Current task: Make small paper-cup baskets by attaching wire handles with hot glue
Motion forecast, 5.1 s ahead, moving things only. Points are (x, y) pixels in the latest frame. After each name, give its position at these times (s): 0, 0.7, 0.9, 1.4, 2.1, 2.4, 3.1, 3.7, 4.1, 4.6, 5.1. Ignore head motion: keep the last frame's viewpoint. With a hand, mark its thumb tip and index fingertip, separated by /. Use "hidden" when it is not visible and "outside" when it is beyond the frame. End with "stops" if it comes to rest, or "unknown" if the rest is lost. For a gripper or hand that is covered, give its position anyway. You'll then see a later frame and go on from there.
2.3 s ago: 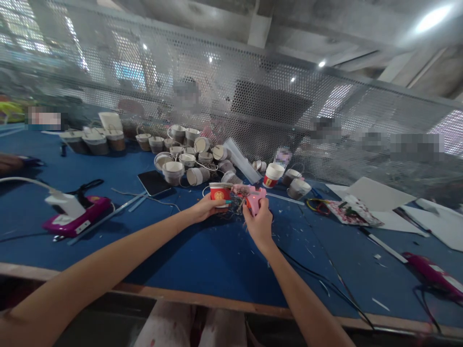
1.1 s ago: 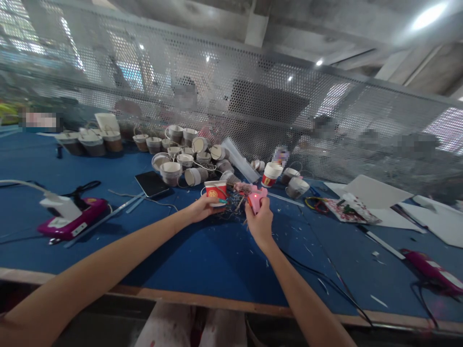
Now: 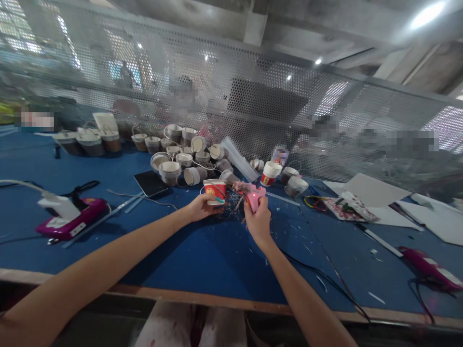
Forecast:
red paper cup: (215, 192) (216, 192) (218, 193) (218, 193) (218, 194) (220, 194) (224, 199) (226, 200) stops
pink hot glue gun: (252, 196) (252, 196) (251, 196) (251, 195) (266, 196) (279, 203) (285, 213) stops
left hand: (216, 200)/(223, 194) (220, 199)/(224, 195) (222, 200)/(224, 194) (224, 201)/(224, 194) (221, 203)/(225, 195) (222, 201)/(225, 195) (226, 199)/(227, 197) (226, 201)/(228, 198) (225, 197)/(228, 200) (224, 197)/(230, 203) (220, 191)/(235, 205)
right hand: (248, 202)/(256, 204) (247, 203)/(254, 203) (246, 203)/(253, 203) (246, 203)/(253, 203) (259, 201)/(269, 200) (276, 201)/(293, 199) (235, 204)/(242, 210) (250, 197)/(250, 211) (249, 196)/(249, 210) stops

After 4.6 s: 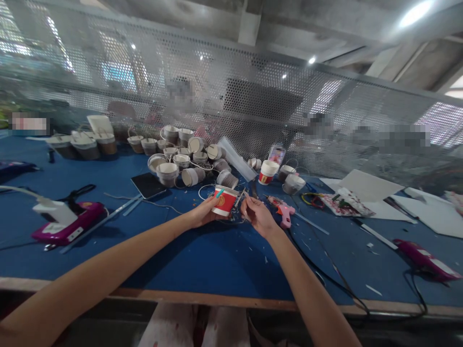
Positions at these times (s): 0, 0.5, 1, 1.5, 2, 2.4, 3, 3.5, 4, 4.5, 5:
red paper cup: (225, 201) (227, 202) (225, 200) (224, 200) (223, 198) (218, 194) stops
pink hot glue gun: (284, 210) (284, 210) (284, 210) (284, 210) (284, 210) (276, 202) (280, 190) (255, 192) stops
left hand: (222, 197)/(229, 202) (219, 191)/(233, 204) (216, 188)/(233, 203) (217, 204)/(228, 205) (218, 201)/(229, 202) (217, 201)/(225, 192) (220, 200)/(224, 194) (222, 200)/(226, 193) (223, 199)/(225, 192) (221, 200)/(224, 191) (218, 198)/(225, 190)
right hand: (246, 196)/(246, 210) (244, 197)/(244, 209) (243, 196)/(240, 207) (240, 198)/(238, 208) (242, 196)/(240, 207) (267, 204)/(288, 201) (271, 196)/(274, 199) (248, 200)/(256, 199) (250, 200)/(255, 200) (252, 201)/(257, 200) (254, 200)/(258, 199)

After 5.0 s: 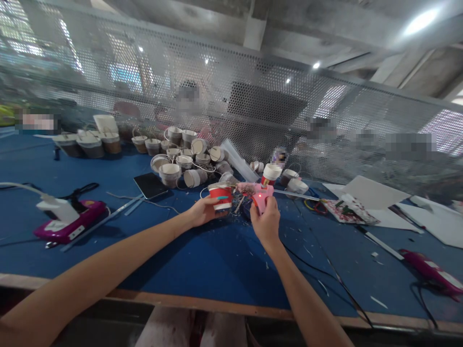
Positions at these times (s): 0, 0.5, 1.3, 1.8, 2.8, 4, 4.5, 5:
red paper cup: (221, 197) (220, 196) (219, 196) (219, 196) (227, 201) (229, 204) stops
pink hot glue gun: (260, 196) (260, 196) (260, 195) (268, 197) (283, 216) stops
left hand: (220, 201)/(227, 192) (219, 199)/(225, 193) (217, 198)/(225, 196) (217, 199)/(224, 195) (223, 204)/(229, 200) (227, 207)/(231, 202) stops
right hand: (256, 204)/(260, 203) (256, 204)/(261, 202) (256, 204)/(261, 204) (262, 204)/(271, 203) (234, 210)/(240, 219) (250, 199)/(248, 207) stops

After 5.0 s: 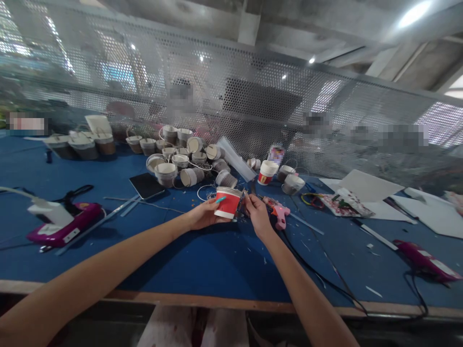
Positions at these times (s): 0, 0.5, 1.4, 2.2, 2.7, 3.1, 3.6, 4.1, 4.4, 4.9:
red paper cup: (228, 203) (228, 204) (224, 208) (223, 204) (218, 199) (215, 195) stops
pink hot glue gun: (279, 212) (279, 212) (279, 212) (275, 205) (277, 190) (253, 191) (251, 193) (251, 193) stops
left hand: (220, 204)/(231, 200) (218, 205)/(230, 202) (222, 206)/(231, 203) (219, 209)/(229, 202) (219, 204)/(223, 197) (221, 198)/(221, 192) stops
right hand: (245, 196)/(245, 206) (244, 196)/(244, 206) (246, 196)/(242, 204) (268, 210)/(288, 210) (270, 193)/(276, 200) (246, 200)/(256, 200) (246, 202)/(252, 203) (247, 202)/(253, 203) (249, 200)/(254, 202) (252, 200)/(256, 201)

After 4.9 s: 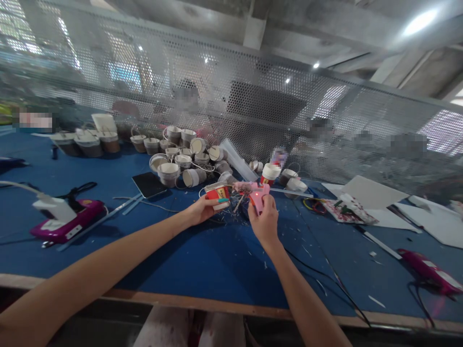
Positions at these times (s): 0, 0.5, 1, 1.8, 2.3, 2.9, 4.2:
red paper cup: (217, 197) (217, 195) (216, 196) (219, 197) (219, 197) (224, 203) (226, 203)
pink hot glue gun: (257, 195) (257, 195) (257, 195) (285, 201) (281, 215) stops
left hand: (221, 202)/(223, 194) (220, 204)/(222, 194) (216, 204)/(222, 195) (218, 204)/(222, 195) (224, 205)/(224, 198) (225, 209)/(230, 201) (227, 209)/(231, 202)
right hand: (253, 203)/(258, 204) (253, 204)/(257, 204) (254, 204)/(258, 205) (274, 205)/(288, 203) (231, 208)/(233, 211) (251, 200)/(259, 205) (252, 199)/(261, 205)

